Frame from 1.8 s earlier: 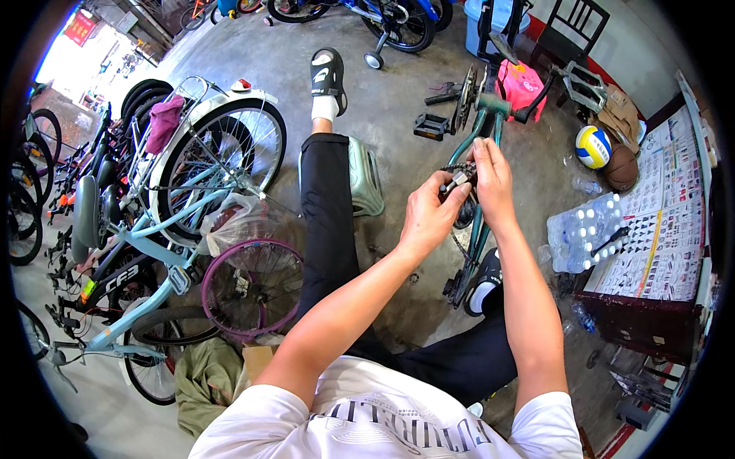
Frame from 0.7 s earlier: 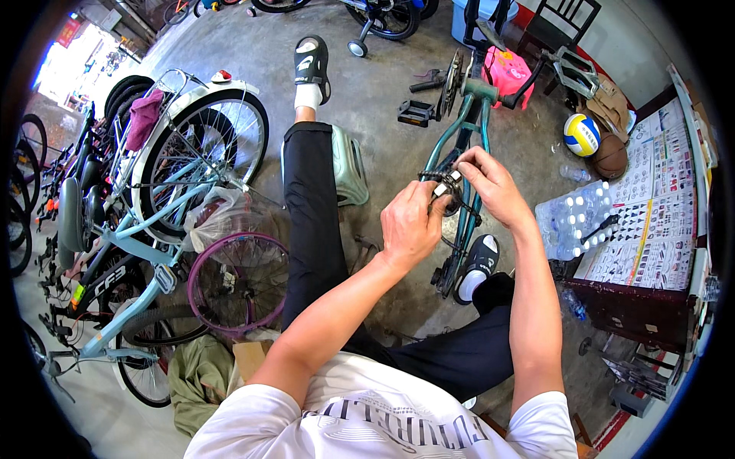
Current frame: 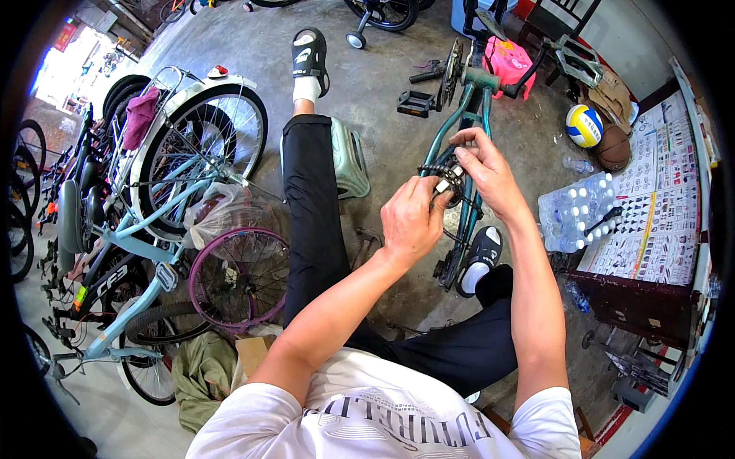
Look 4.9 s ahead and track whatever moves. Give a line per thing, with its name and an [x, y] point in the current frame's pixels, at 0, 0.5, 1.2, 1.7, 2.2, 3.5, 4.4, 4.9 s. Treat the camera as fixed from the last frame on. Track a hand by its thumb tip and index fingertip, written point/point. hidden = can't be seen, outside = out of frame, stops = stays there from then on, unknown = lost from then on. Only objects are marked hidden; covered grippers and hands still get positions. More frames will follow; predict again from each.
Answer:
silver chain breaker tool: [447, 181] [437, 173] [432, 171] [422, 169] [412, 180] [342, 107] hidden hidden
dark bicycle chain: [462, 195] [458, 196] [445, 229] [444, 230] [469, 238] [445, 285] [384, 168] [429, 80]
left hand: [447, 194]/[437, 184] [437, 185]/[427, 178] [430, 181]/[423, 171] [427, 176]/[416, 176] [417, 189]/[409, 188] [345, 119]/[337, 121] unknown
right hand: [459, 152]/[454, 144] [459, 150]/[454, 158] [453, 176]/[451, 181] [484, 159]/[477, 162] [532, 172]/[524, 177] unknown

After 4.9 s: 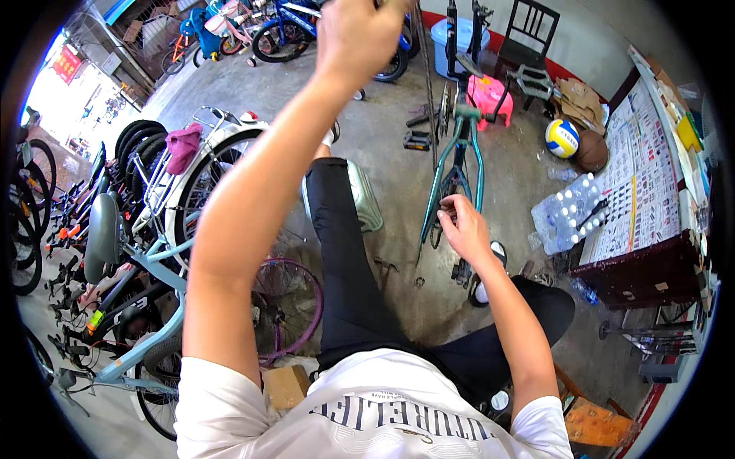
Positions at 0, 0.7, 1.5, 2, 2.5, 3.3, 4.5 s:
silver chain breaker tool: hidden [418, 90] [404, 58] [434, 11] [547, 158] [496, 296] [506, 280]
dark bicycle chain: [432, 115] [437, 118] outside [474, 58] [591, 200] [524, 271] [526, 266]
left hand: outside [419, 100]/[410, 91] [401, 69]/[395, 60] [432, 22]/[426, 10] [550, 175]/[544, 159] [502, 300]/[496, 296] [502, 285]/[498, 278]
right hand: [441, 214]/[447, 205] [435, 149]/[441, 146] outside unknown

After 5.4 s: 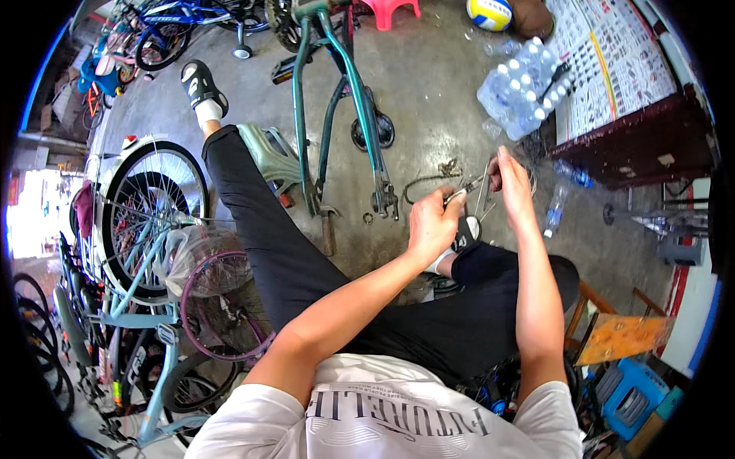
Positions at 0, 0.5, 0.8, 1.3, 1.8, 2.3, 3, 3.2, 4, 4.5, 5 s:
silver chain breaker tool: [466, 188] [465, 180] [463, 186] [454, 194] [435, 181] [434, 173] [446, 165] [448, 163] stops
left hand: [458, 188]/[447, 185] [463, 190]/[454, 180] [461, 197]/[451, 187] [440, 209]/[443, 189] [418, 194]/[425, 174] [394, 184]/[410, 178] [380, 170]/[427, 183] [374, 160]/[424, 172] [398, 165]/[436, 164] [412, 171]/[439, 168] [399, 159]/[433, 163]
right hand: [503, 143]/[491, 164] [488, 152]/[481, 168] [478, 161]/[483, 178] [471, 165]/[476, 181] [443, 171]/[440, 157] [460, 160]/[455, 145] [466, 155]/[461, 140] [469, 153]/[462, 139] [474, 147]/[468, 135] [476, 149]/[471, 137] [471, 152]/[465, 139]

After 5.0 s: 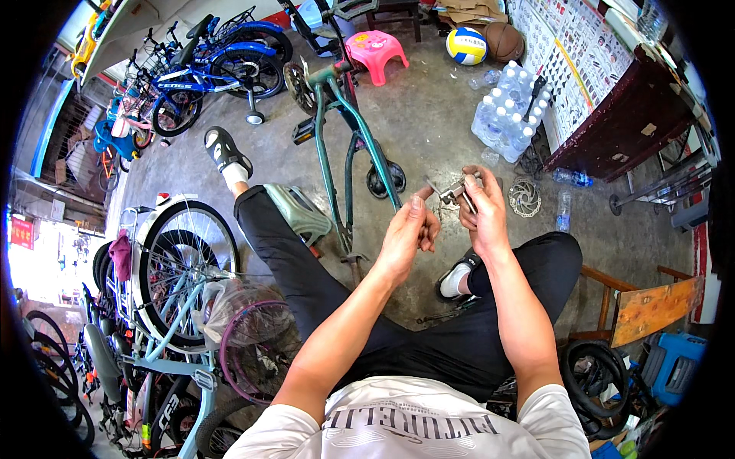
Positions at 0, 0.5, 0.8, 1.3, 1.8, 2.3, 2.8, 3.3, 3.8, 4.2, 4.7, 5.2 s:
silver chain breaker tool: [456, 192] [455, 193] [451, 191] [453, 193] [454, 191] [454, 190] [453, 190] [457, 194] [458, 201] [462, 203] [465, 201] [441, 200]
left hand: [414, 195]/[442, 196] [422, 202]/[451, 204] [418, 198]/[445, 199] [425, 203]/[450, 206] [423, 197]/[441, 200] [417, 189]/[439, 195] [423, 190]/[442, 202] [450, 215]/[434, 174] [431, 228]/[451, 234] [439, 220]/[451, 225] [440, 216]/[449, 221] [421, 200]/[426, 208]
right hand: [470, 180]/[464, 171] [468, 178]/[463, 172] [467, 180]/[461, 173] [466, 180]/[462, 172] [470, 178]/[462, 172] [473, 176]/[461, 173] [475, 176]/[459, 174] [472, 178]/[457, 176] [478, 185]/[460, 179] [483, 183]/[464, 178] [486, 183]/[466, 175] [460, 192]/[447, 185]

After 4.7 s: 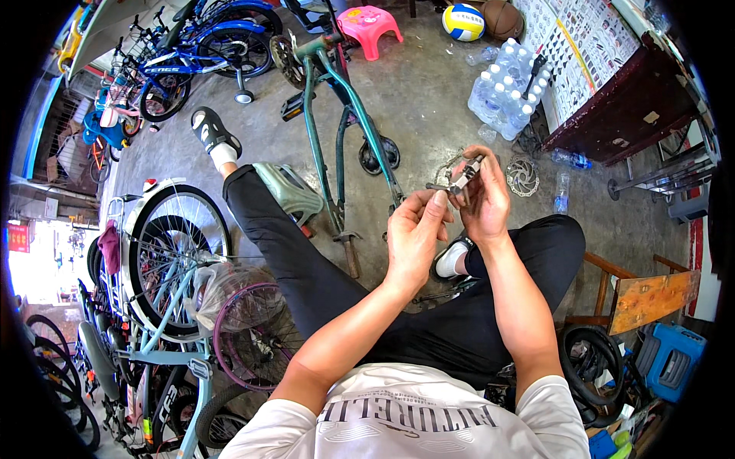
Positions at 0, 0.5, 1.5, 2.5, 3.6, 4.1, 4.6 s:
silver chain breaker tool: [464, 178] [439, 177] [445, 192] [443, 194] [449, 184] [581, 295] hidden
left hand: [438, 193]/[447, 199] [417, 176]/[422, 185] [437, 186]/[432, 191] [430, 186]/[428, 195] [434, 171]/[440, 184] [411, 233]/[427, 223] [332, 235]/[342, 232]
right hand: [486, 159]/[465, 151] [459, 169]/[445, 161] [465, 177]/[459, 190] [463, 181]/[458, 191] [466, 176]/[452, 170] [584, 301]/[582, 299] [534, 355]/[530, 356]

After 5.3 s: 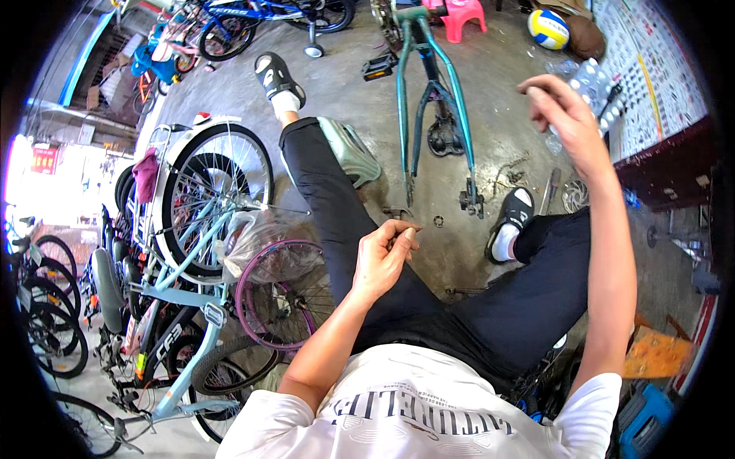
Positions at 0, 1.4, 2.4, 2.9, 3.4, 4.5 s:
teal bicycle frame: [423, 57] [416, 73] [442, 95] [443, 95] [442, 108] [464, 147]
left hand: [409, 229]/[415, 228] [398, 181]/[384, 166] [450, 208]/[454, 203] [448, 204]/[441, 190] [446, 200]/[453, 205] [441, 199]/[451, 208]
right hand: [538, 96]/[526, 94] [441, 120]/[457, 125] [444, 112]/[460, 127] [449, 109]/[463, 126] [470, 215]/[479, 191] [473, 194]/[471, 188]

